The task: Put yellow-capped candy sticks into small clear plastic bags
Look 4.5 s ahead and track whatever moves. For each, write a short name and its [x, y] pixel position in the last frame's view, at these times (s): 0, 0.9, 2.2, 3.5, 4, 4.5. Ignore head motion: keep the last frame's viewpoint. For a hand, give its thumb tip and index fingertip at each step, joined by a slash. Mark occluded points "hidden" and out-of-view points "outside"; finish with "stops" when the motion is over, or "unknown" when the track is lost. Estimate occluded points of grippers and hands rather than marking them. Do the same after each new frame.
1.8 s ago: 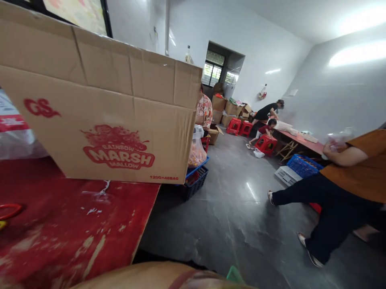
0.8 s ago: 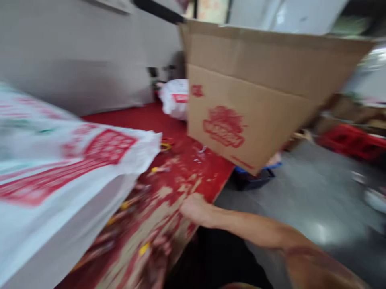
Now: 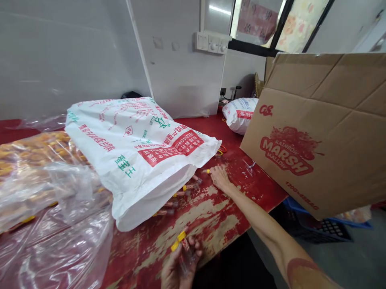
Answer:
yellow-capped candy tube: [207, 171] [201, 223] hidden hidden hidden hidden
bunch of yellow-capped candy tubes: hidden hidden hidden [188, 260] [187, 250] [181, 253]
left hand: [182, 246]/[184, 235] [188, 239]/[188, 229] outside [187, 247]/[191, 238] [192, 237]/[190, 231] [180, 245]/[178, 231]
right hand: [212, 174]/[212, 174] [204, 222]/[203, 227] [215, 221]/[222, 223] [218, 172]/[221, 176] [217, 200]/[222, 201] [193, 214]/[191, 214]

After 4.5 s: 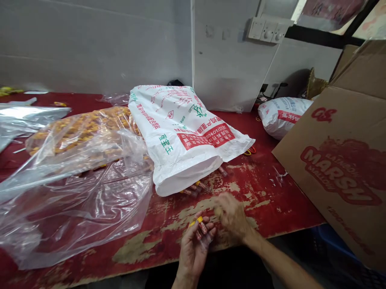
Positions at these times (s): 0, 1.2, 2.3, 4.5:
bunch of yellow-capped candy tubes: [200, 229] [203, 234] [195, 238] hidden
left hand: [201, 222]/[200, 210] [207, 222]/[205, 214] [192, 228]/[196, 215] [202, 235]/[202, 233]

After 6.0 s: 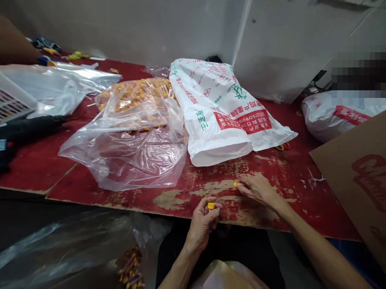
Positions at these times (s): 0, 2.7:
large clear bag of candy sticks: [133, 130] [124, 134]
left hand: [220, 208]/[214, 200] [97, 139]/[100, 141]
right hand: [237, 184]/[243, 190] [159, 165]/[151, 160]

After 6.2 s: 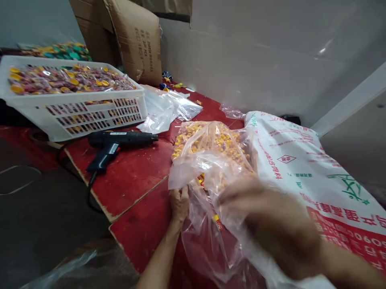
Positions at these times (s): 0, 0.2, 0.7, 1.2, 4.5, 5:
white woven sack with red and green print: [317, 185] [317, 185] [317, 185] [317, 185] [330, 198] [335, 195]
large clear bag of candy sticks: [211, 185] [212, 180] [207, 183] [200, 171] stops
right hand: [242, 203]/[222, 196] [217, 271]/[207, 240] [269, 239]/[258, 225] outside [380, 160]/[372, 164] outside

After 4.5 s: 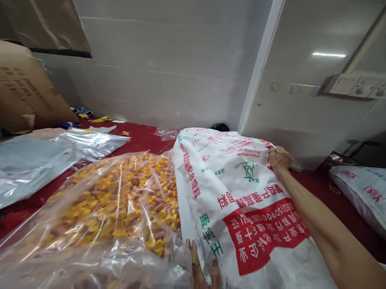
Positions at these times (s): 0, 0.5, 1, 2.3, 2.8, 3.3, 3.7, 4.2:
white woven sack with red and green print: [244, 205] [251, 195] [248, 206] outside outside stops
left hand: [207, 259]/[192, 242] [210, 272]/[194, 253] [216, 256]/[213, 240] outside outside unknown
right hand: [272, 145]/[272, 148] [287, 141]/[290, 143] [298, 181]/[295, 181] outside/[272, 284] outside/[271, 284] outside unknown

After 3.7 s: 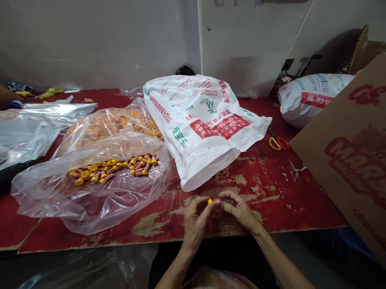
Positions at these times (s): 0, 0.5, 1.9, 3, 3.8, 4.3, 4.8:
yellow-capped candy stick: [215, 201] [217, 202] [218, 184] stops
yellow-capped candy stick: hidden hidden [137, 182] [208, 206] [210, 195] [212, 190] [212, 190]
yellow-capped candy stick: hidden hidden hidden hidden hidden [169, 210] [195, 210]
left hand: [212, 205]/[210, 199] [211, 209]/[213, 198] [140, 182]/[139, 177] [205, 210]/[204, 205] [144, 190]/[148, 187] [170, 211]/[168, 202] [193, 214]/[190, 207]
right hand: [222, 205]/[220, 198] [216, 206]/[213, 202] [210, 163]/[204, 158] [213, 209]/[216, 203] [216, 197]/[214, 188] [214, 150]/[215, 147] [222, 160]/[224, 157]

